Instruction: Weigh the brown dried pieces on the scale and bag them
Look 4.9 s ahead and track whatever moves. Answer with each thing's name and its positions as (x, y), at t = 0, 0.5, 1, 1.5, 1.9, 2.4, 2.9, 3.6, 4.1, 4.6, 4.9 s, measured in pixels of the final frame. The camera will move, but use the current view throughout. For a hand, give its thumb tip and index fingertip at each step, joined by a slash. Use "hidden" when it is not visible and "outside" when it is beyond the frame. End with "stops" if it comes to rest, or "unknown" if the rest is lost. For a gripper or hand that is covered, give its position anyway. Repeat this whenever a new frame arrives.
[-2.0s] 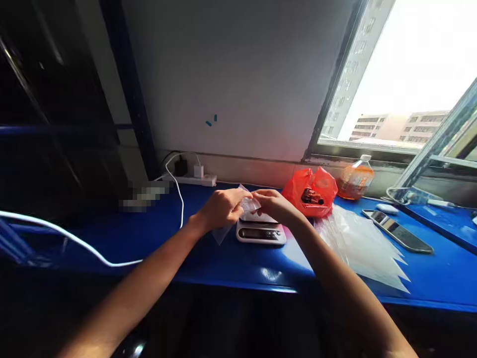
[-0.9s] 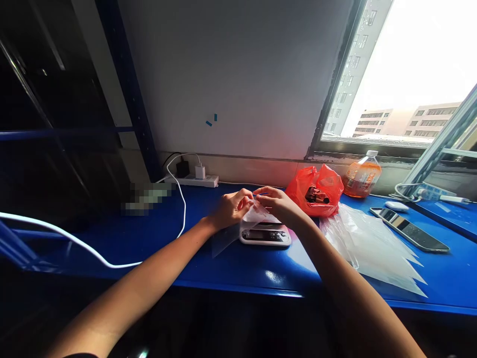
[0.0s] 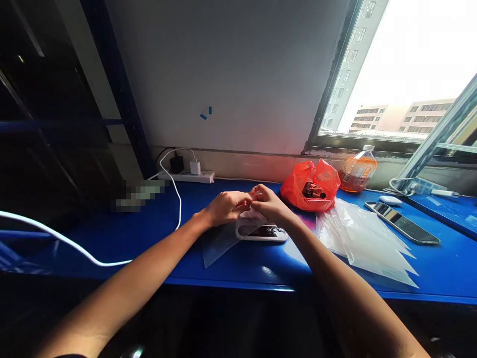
clear plastic zip bag: (227, 235) (229, 230) (224, 229) (243, 180) (232, 170) (252, 163) (368, 170) (332, 157) (256, 170) (240, 201) (233, 216)
brown dried pieces: hidden hidden (213, 233) (243, 197) (234, 181) (267, 178) (389, 184) hidden hidden hidden hidden
left hand: (249, 208)/(252, 208) (241, 200)/(244, 199) (235, 200)/(236, 198) (216, 169)/(212, 169) (203, 163)/(199, 167) (224, 175)/(215, 179) (243, 188)/(244, 176) (234, 187)/(233, 183) (229, 170)/(240, 181) unknown
right hand: (247, 204)/(251, 196) (243, 201)/(248, 204) (241, 202)/(252, 211) (267, 171)/(263, 178) (223, 204)/(224, 196) (268, 172)/(270, 175) (394, 192)/(396, 181) (350, 149)/(349, 148) (271, 170)/(272, 176) (290, 171)/(281, 183) (265, 185)/(271, 185)

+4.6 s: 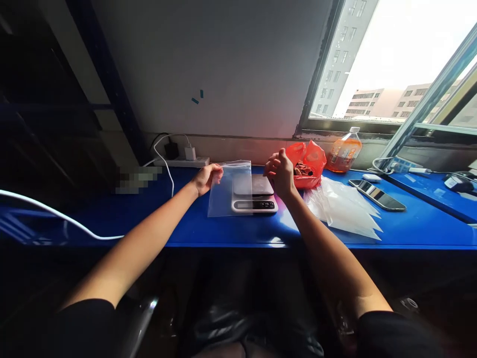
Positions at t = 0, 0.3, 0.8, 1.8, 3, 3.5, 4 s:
clear plastic zip bag: (234, 180) (228, 195) (237, 205) (250, 201) hidden hidden (346, 210)
right hand: (277, 149)/(270, 162) (256, 164)/(262, 165) (254, 178)/(249, 170) (247, 171)/(248, 172) unknown

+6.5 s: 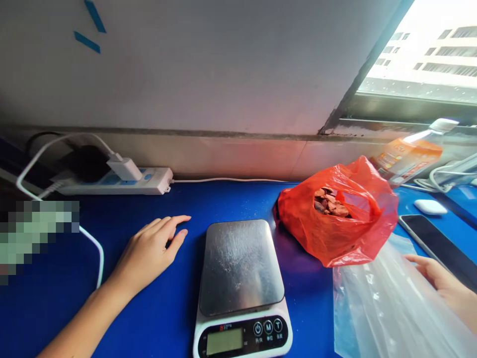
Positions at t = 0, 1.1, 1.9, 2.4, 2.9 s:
clear plastic zip bag: (395, 303) hidden outside stops
left hand: (185, 229)/(189, 220) (183, 235)/(190, 225) (196, 238)/(200, 222) stops

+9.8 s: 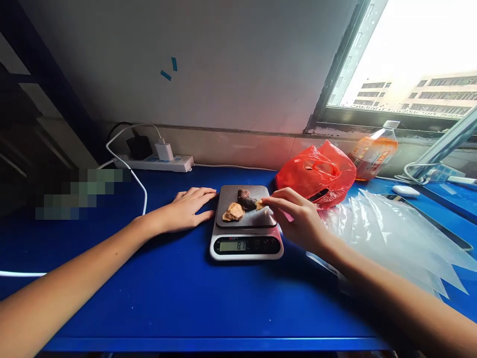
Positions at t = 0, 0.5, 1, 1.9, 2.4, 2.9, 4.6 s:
clear plastic zip bag: (402, 239) (402, 239) (402, 239) (402, 239) (400, 244) (405, 243) (390, 274)
left hand: (213, 211)/(219, 195) (214, 211)/(219, 195) (214, 211)/(219, 195) (208, 204)/(216, 194) (209, 249)/(214, 203) (222, 261)/(228, 213) (210, 206)/(223, 201)
right hand: (274, 207)/(259, 205) (342, 167)/(332, 162) (313, 187)/(308, 184) (379, 166)/(374, 162) (376, 201)/(363, 195) (383, 202)/(381, 201) (303, 206)/(300, 212)

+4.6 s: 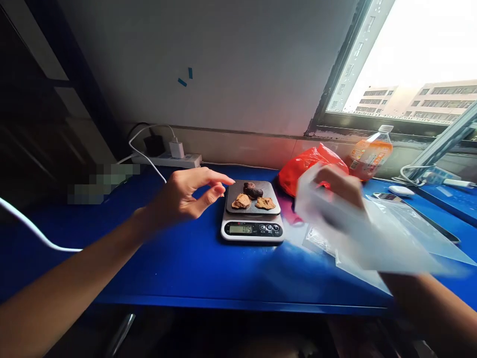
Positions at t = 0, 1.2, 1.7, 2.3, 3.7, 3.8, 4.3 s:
clear plastic zip bag: (361, 229) (206, 290) (185, 189) (202, 193) (204, 196) (205, 194) (199, 198)
brown dried pieces: (253, 197) (253, 197) (253, 197) (253, 197) (253, 172) (251, 162) (219, 170)
left hand: (223, 190)/(233, 187) (227, 224)/(203, 217) (220, 210)/(198, 127) (223, 214)/(223, 157) (229, 219)/(223, 158) (230, 216)/(218, 154) (227, 203)/(215, 150)
right hand: (302, 195)/(299, 201) (258, 248)/(273, 248) (205, 178)/(221, 183) (254, 174)/(255, 180) (250, 153)/(256, 147) (247, 135)/(252, 126) (214, 147)/(217, 144)

